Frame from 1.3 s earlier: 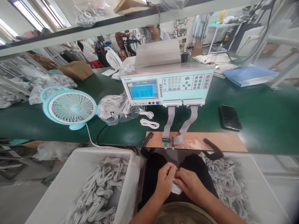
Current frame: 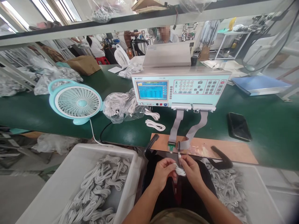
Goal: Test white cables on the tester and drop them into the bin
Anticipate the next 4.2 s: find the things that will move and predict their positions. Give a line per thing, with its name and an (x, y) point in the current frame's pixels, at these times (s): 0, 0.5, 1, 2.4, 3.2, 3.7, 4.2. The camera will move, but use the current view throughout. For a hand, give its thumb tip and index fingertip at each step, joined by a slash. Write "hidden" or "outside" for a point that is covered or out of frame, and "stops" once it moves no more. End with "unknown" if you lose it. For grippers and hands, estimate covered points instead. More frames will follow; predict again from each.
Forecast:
coiled white cable: (180, 171) (181, 172) (179, 170) hidden hidden (178, 170) (182, 179)
bunch of coiled white cables: hidden hidden hidden hidden hidden (116, 188) (174, 180)
left hand: (176, 165)/(175, 164) (174, 162)/(174, 168) (173, 156)/(174, 164) (118, 210)/(114, 213) (131, 175)/(132, 172) (113, 171)/(119, 169) (173, 158)/(173, 166)

